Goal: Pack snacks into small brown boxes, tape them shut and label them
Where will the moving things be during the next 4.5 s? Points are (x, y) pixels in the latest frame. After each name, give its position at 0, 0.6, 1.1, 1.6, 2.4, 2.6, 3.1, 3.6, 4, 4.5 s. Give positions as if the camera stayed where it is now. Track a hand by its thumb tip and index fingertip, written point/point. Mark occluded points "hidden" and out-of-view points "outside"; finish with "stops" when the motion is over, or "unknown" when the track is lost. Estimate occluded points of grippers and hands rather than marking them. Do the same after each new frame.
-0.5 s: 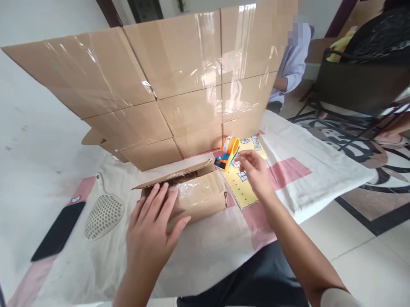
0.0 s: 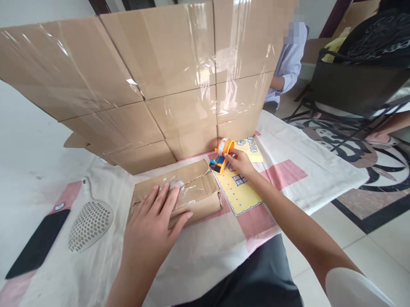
small brown cardboard box: (176, 194) (180, 198) (181, 201) (171, 176) (169, 183) stops
orange and blue tape dispenser: (222, 155) (234, 157) (242, 159) (246, 157) (235, 164) (234, 163) (240, 162) (252, 156) (243, 156) (241, 163)
left hand: (186, 211)/(177, 185) (191, 194)/(183, 180) (196, 199)/(190, 175) (183, 178)/(180, 160) (233, 175)/(230, 178) (232, 172)/(229, 180) (238, 185)/(237, 189) (234, 189)/(230, 201) (226, 190)/(228, 191) (200, 189)/(203, 189)
right hand: (225, 153)/(225, 155) (237, 151)/(236, 156) (244, 152)/(244, 159) (249, 151)/(248, 160) (237, 166)/(236, 171) (236, 163)/(237, 169) (243, 152)/(244, 162) (269, 143)/(260, 154) (248, 145)/(250, 149) (192, 185)/(197, 192)

